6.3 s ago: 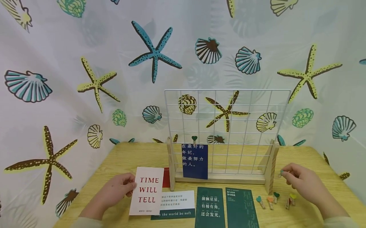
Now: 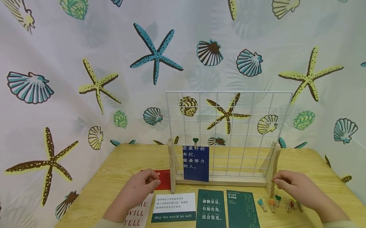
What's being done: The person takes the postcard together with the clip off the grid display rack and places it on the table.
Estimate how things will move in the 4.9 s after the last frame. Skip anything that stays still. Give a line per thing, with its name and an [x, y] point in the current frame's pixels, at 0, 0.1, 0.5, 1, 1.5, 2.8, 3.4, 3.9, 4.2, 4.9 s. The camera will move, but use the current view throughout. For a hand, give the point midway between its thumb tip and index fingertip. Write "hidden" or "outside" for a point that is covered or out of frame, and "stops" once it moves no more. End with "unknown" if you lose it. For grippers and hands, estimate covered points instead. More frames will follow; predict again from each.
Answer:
left hand: [153, 174] [155, 173] [162, 168] [170, 164] [174, 158] [178, 155] stops
right hand: [253, 173] [251, 173] [243, 170] [229, 166] [217, 160] [184, 138] stops

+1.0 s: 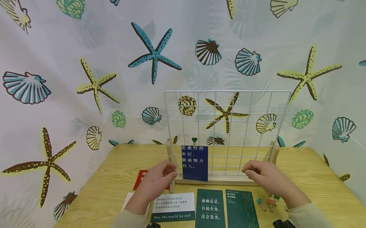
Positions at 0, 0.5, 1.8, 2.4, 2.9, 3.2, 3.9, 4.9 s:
left hand: [169, 164] [173, 158] [177, 154] stops
right hand: [228, 165] [216, 160] [183, 138] stops

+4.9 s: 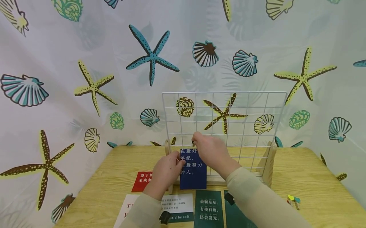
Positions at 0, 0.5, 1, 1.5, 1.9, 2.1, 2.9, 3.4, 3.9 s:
blue postcard with white text: [193, 169] [191, 171] [189, 174] [183, 178] [179, 179] [178, 180] [153, 183] [136, 182] [119, 184]
wooden clip with dark green heart: [193, 144] [195, 145] [199, 151] [207, 156] [218, 160] [225, 162] [255, 170] [273, 175] [289, 182]
left hand: [174, 157] [173, 158] [170, 160] [165, 162] [162, 164] [159, 164] [137, 166] [123, 166] [107, 167]
right hand: [183, 138] [184, 140] [188, 144] [196, 149] [205, 153] [211, 154] [237, 161] [255, 166] [267, 173]

